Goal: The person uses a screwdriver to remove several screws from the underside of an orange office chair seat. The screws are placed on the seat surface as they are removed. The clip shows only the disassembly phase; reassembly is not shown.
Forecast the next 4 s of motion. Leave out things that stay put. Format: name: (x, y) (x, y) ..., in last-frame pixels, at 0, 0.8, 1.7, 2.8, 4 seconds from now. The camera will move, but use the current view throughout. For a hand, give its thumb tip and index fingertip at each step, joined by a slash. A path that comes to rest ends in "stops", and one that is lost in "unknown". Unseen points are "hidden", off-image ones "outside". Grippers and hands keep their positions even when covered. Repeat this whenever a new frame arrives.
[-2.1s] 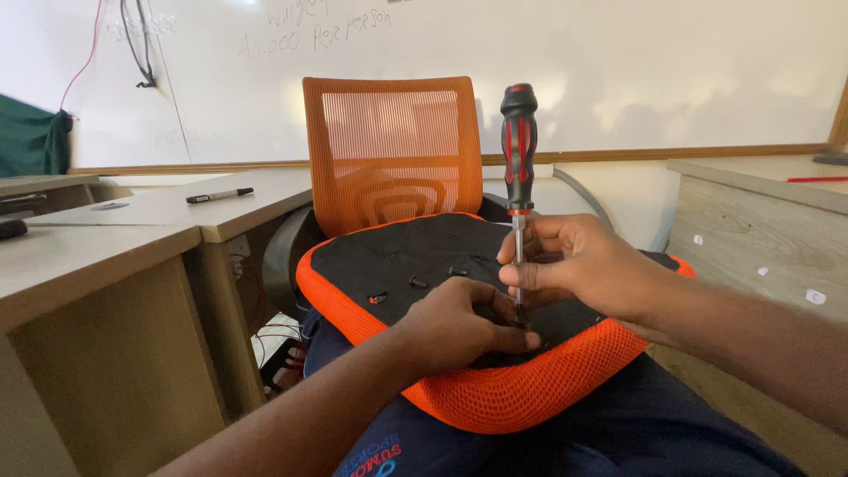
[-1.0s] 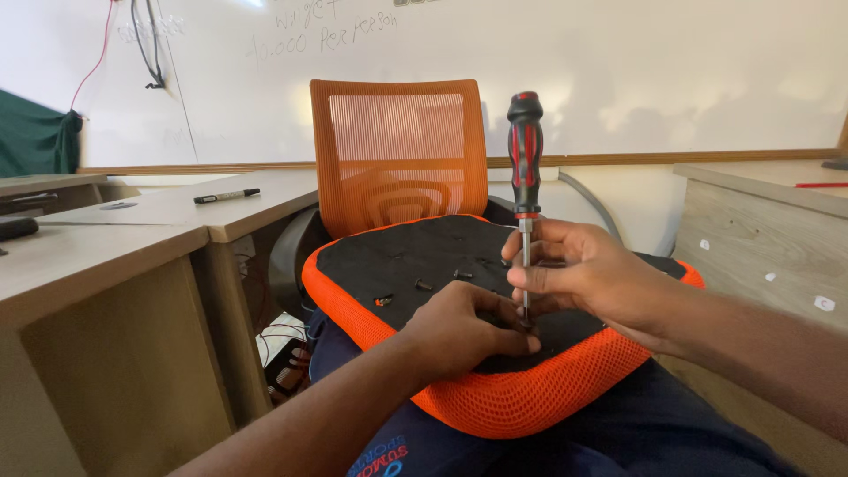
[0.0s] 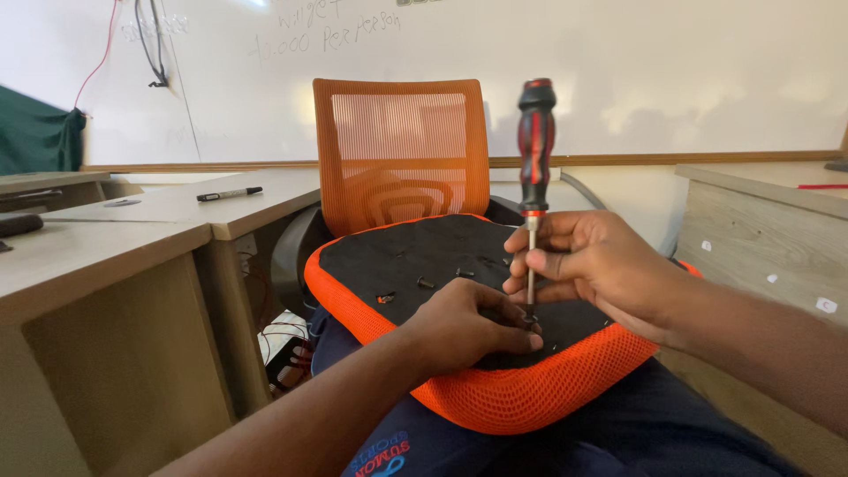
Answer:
right hand: (527, 255)/(511, 252) (528, 268)/(516, 259) (533, 265)/(513, 253) (526, 258)/(515, 256) (532, 265)/(530, 262)

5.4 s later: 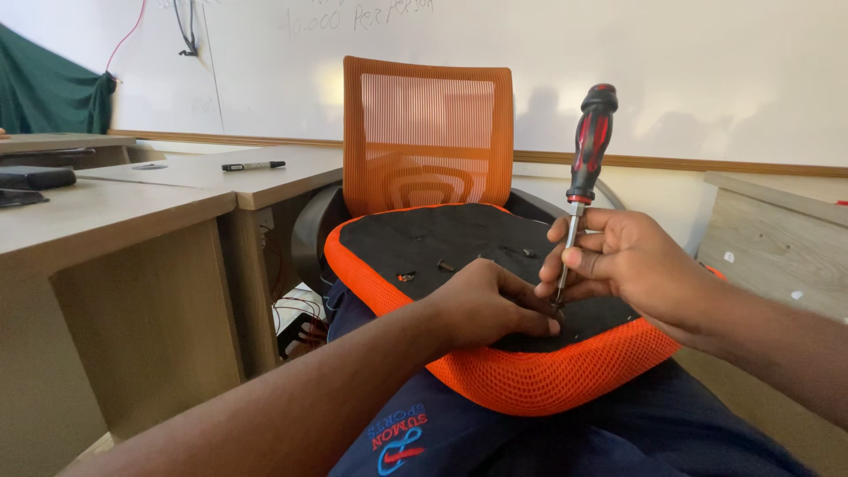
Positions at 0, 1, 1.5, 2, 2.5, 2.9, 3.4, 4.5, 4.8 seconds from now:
red and black screwdriver: (580, 193) (624, 173) (631, 210) (628, 210) (629, 211) (627, 211) (614, 214) (613, 218) (612, 221)
small black screw: (555, 310) (541, 286) (547, 304) hidden hidden hidden hidden hidden (539, 293)
left hand: (548, 333)/(550, 321) (539, 306)/(536, 300) (526, 311)/(532, 304) (552, 330)/(534, 303) (552, 330)/(531, 301) (550, 328)/(531, 299) (550, 326)/(531, 299) (555, 328)/(529, 297) (569, 314)/(511, 274)
right hand: (561, 246)/(551, 246) (602, 219)/(585, 209) (606, 254)/(601, 252) (599, 253)/(598, 254) (597, 253)/(595, 253) (597, 253)/(593, 252) (596, 257)/(589, 256) (593, 254)/(591, 259) (590, 253)/(588, 259)

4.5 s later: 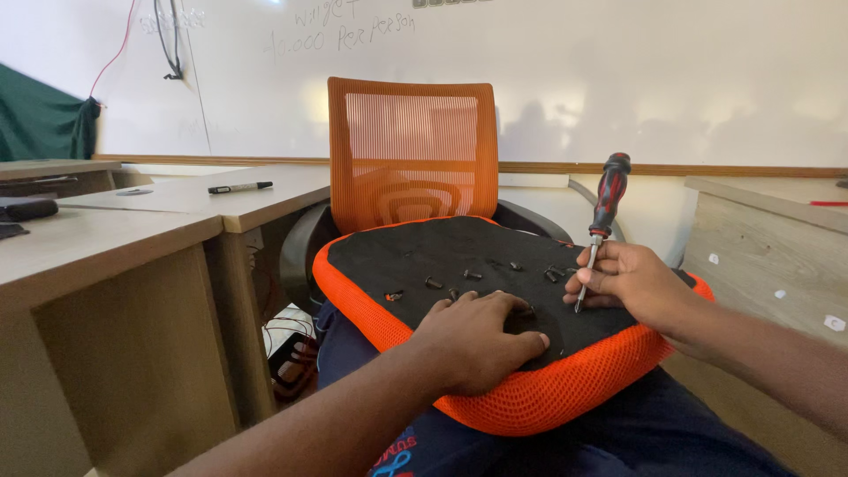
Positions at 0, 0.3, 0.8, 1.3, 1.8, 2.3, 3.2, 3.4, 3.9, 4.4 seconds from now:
red and black screwdriver: (599, 229) (598, 233) (597, 239) (584, 253) (568, 251) (679, 208) (651, 285) (650, 300) (635, 309) (558, 286)
orange chair seat with black underside: (498, 305) (498, 305) (500, 306) (500, 310) (506, 306) (514, 307) (519, 308) (510, 308) stops
left hand: (545, 344)/(520, 312) (558, 329)/(501, 289) (551, 367)/(520, 298) (491, 379)/(480, 297) (510, 345)/(476, 276) (517, 338)/(478, 260) (491, 337)/(438, 265) (455, 338)/(412, 263) (472, 326)/(414, 253) (481, 323)/(438, 267)
right hand: (581, 265)/(579, 270) (577, 265)/(576, 270) (576, 273)/(570, 271) (556, 280)/(553, 294) (543, 282)/(545, 291) (617, 244)/(617, 244) (646, 304)/(623, 286) (659, 312)/(623, 292) (599, 312)/(583, 296) (557, 297)/(521, 268)

